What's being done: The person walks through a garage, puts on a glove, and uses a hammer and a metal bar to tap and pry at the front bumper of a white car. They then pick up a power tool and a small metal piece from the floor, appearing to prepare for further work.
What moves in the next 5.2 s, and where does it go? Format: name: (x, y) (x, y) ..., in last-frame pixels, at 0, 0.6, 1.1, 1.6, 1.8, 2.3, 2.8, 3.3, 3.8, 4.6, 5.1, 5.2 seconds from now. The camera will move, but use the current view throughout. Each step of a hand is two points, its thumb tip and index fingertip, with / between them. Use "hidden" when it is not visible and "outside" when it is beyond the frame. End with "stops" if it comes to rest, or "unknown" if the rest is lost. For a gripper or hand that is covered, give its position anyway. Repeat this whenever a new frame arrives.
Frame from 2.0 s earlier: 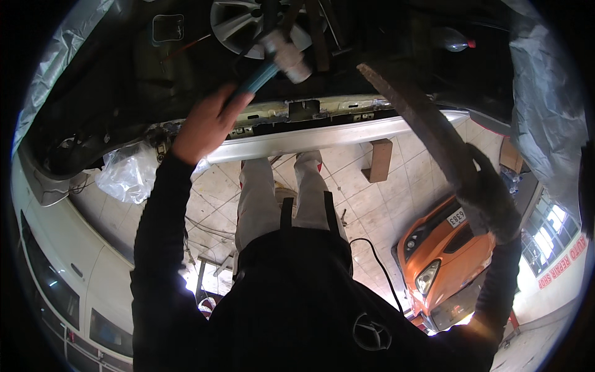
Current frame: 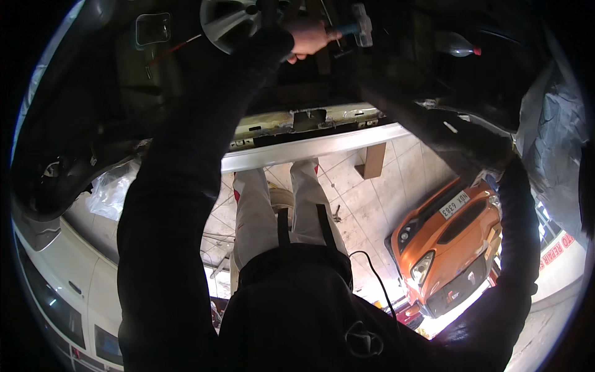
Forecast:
hammer with teal handle: (348, 30) (375, 65) (370, 55) (298, 16) (258, 27) (239, 40) (217, 58) (196, 82) (193, 81) (168, 66) (160, 70) (158, 35)
flat brown wooden bar: (423, 126) (430, 133) (429, 125) (380, 134) (329, 135) (302, 142) (293, 140) (254, 147) (256, 148) (233, 141) (224, 143) (226, 143)
left hand: (343, 38)/(324, 44) (370, 64)/(347, 67) (365, 62)/(343, 63) (282, 25)/(266, 35) (245, 35)/(227, 49) (230, 45)/(215, 57) (211, 63)/(195, 74) (188, 84)/(170, 95) (186, 86)/(167, 95) (161, 72)/(147, 83) (154, 71)/(139, 82) (143, 41)/(137, 55)
right hand: (449, 148)/(437, 117) (450, 147)/(437, 116) (448, 142)/(435, 113) (413, 162)/(395, 131) (374, 163)/(352, 131) (345, 165)/(320, 136) (336, 157)/(302, 134) (296, 158)/(266, 135) (294, 155)/(261, 131) (275, 143)/(245, 119) (262, 141)/(235, 117) (260, 140)/(233, 116)

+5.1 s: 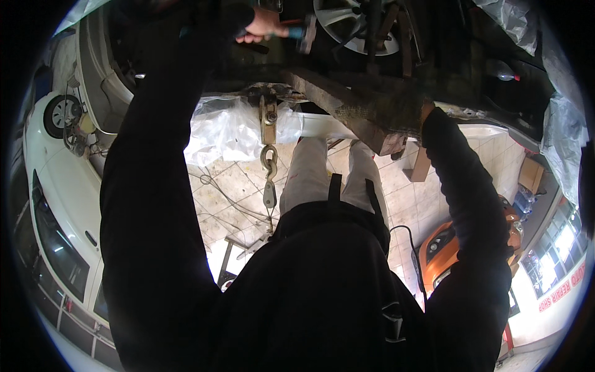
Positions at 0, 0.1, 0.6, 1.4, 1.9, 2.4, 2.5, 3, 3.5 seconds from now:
hammer with teal handle: (294, 33) (300, 5) (300, 22) (251, 138) (322, 181) (342, 227) (341, 231) (358, 237) (364, 246)
flat brown wooden bar: (342, 107) (344, 107) (361, 101) (446, 166) (459, 163) (481, 170) (481, 172) (471, 188) (405, 206)
left hand: (289, 31)/(268, 36) (287, 4)/(273, 13) (293, 27)/(275, 32) (260, 165)/(249, 174) (328, 200)/(318, 209) (348, 231)/(343, 240) (348, 232)/(345, 241) (362, 236)/(360, 245) (371, 243)/(370, 251)
right hand: (375, 111)/(356, 89) (374, 111)/(355, 87) (403, 118)/(387, 90) (450, 214)/(453, 196) (453, 200)/(460, 177) (471, 190)/(480, 163) (471, 191)/(480, 164) (464, 203)/(474, 178) (426, 211)/(424, 183)

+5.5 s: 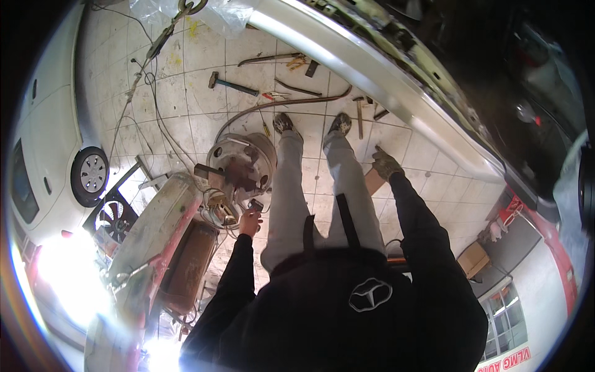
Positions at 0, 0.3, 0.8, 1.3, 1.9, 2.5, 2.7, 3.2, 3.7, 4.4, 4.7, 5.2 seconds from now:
left hand: (258, 212)/(256, 208) (262, 223)/(259, 216) (238, 202)/(240, 194) (264, 228)/(266, 223) (318, 238)/(318, 233) (330, 251)/(329, 246) (295, 294)/(290, 289) outside (298, 291)/(291, 283) (315, 262)/(316, 256) (312, 263)/(312, 257) (316, 259)/(317, 253)
right hand: (371, 160)/(372, 151) (406, 185)/(404, 178) (403, 191)/(401, 186) (399, 163)/(400, 154) (412, 123)/(406, 116) (404, 126)/(399, 122) (404, 140)/(399, 132) (398, 184)/(395, 173) (414, 202)/(411, 192) (405, 195)/(405, 180) (408, 194)/(407, 185) (406, 171)/(402, 161)

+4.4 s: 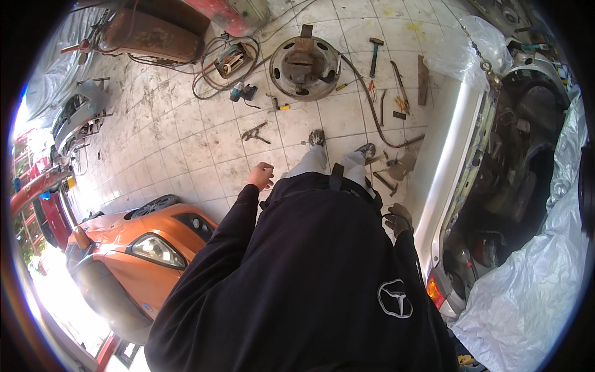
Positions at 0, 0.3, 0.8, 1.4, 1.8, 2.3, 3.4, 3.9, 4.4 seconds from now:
left hand: (271, 169)/(272, 168) (269, 166)/(271, 164) (281, 167)/(282, 166) (299, 194)/(299, 191) (293, 214)/(293, 212) (285, 196)/(286, 194) (239, 183)/(241, 181) (243, 188)/(246, 186) (249, 199)/(251, 197)
right hand: (394, 207)/(395, 203) (391, 210)/(390, 208) (405, 198)/(404, 194) (419, 170)/(418, 167) (403, 175)/(401, 172) (407, 169)/(405, 167) (363, 212)/(363, 211) (371, 196)/(371, 194) (378, 166)/(378, 170)

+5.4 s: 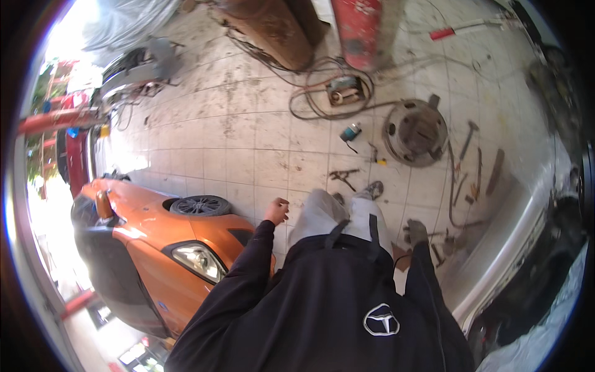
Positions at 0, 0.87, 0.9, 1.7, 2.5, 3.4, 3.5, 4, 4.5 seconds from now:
left hand: (286, 205)/(288, 203) (308, 104)/(307, 103) (310, 103)/(309, 102) (360, 96)/(363, 94) (344, 100)/(342, 97) (344, 98)/(346, 96) (343, 99)/(347, 97) (346, 101)/(343, 100) (353, 97)/(351, 95)
right hand: (409, 220)/(407, 223) (332, 139)/(335, 144) (331, 138)/(334, 142) (361, 101)/(363, 104) (359, 103)/(362, 101) (352, 115)/(354, 108) (350, 114)/(353, 107) (341, 113)/(349, 108) (342, 112)/(348, 108)

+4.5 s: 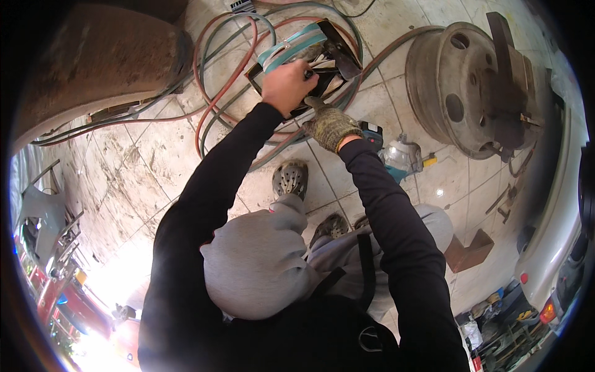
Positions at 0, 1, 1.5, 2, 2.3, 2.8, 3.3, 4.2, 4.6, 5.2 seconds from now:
chrome socket adapter: (309, 73) (311, 119) (311, 129) (307, 135) (307, 134) (307, 134) (306, 135) (306, 124) (319, 110) (402, 118)
left hand: (314, 75)/(304, 72) (296, 121)/(304, 130) (311, 144)/(306, 139) (309, 144)/(306, 131) (309, 144)/(307, 132) (310, 143)/(307, 132) (311, 143)/(308, 132) (304, 122)/(307, 120) (307, 100)/(321, 108) (413, 112)/(400, 114)
right hand: (307, 122)/(312, 102) (310, 114)/(311, 106) (310, 128)/(317, 120) (310, 132)/(314, 127) (311, 130)/(314, 127) (312, 130)/(313, 127) (312, 130)/(312, 126) (321, 129)/(318, 116) (356, 174)/(362, 160) (370, 157)/(400, 146)

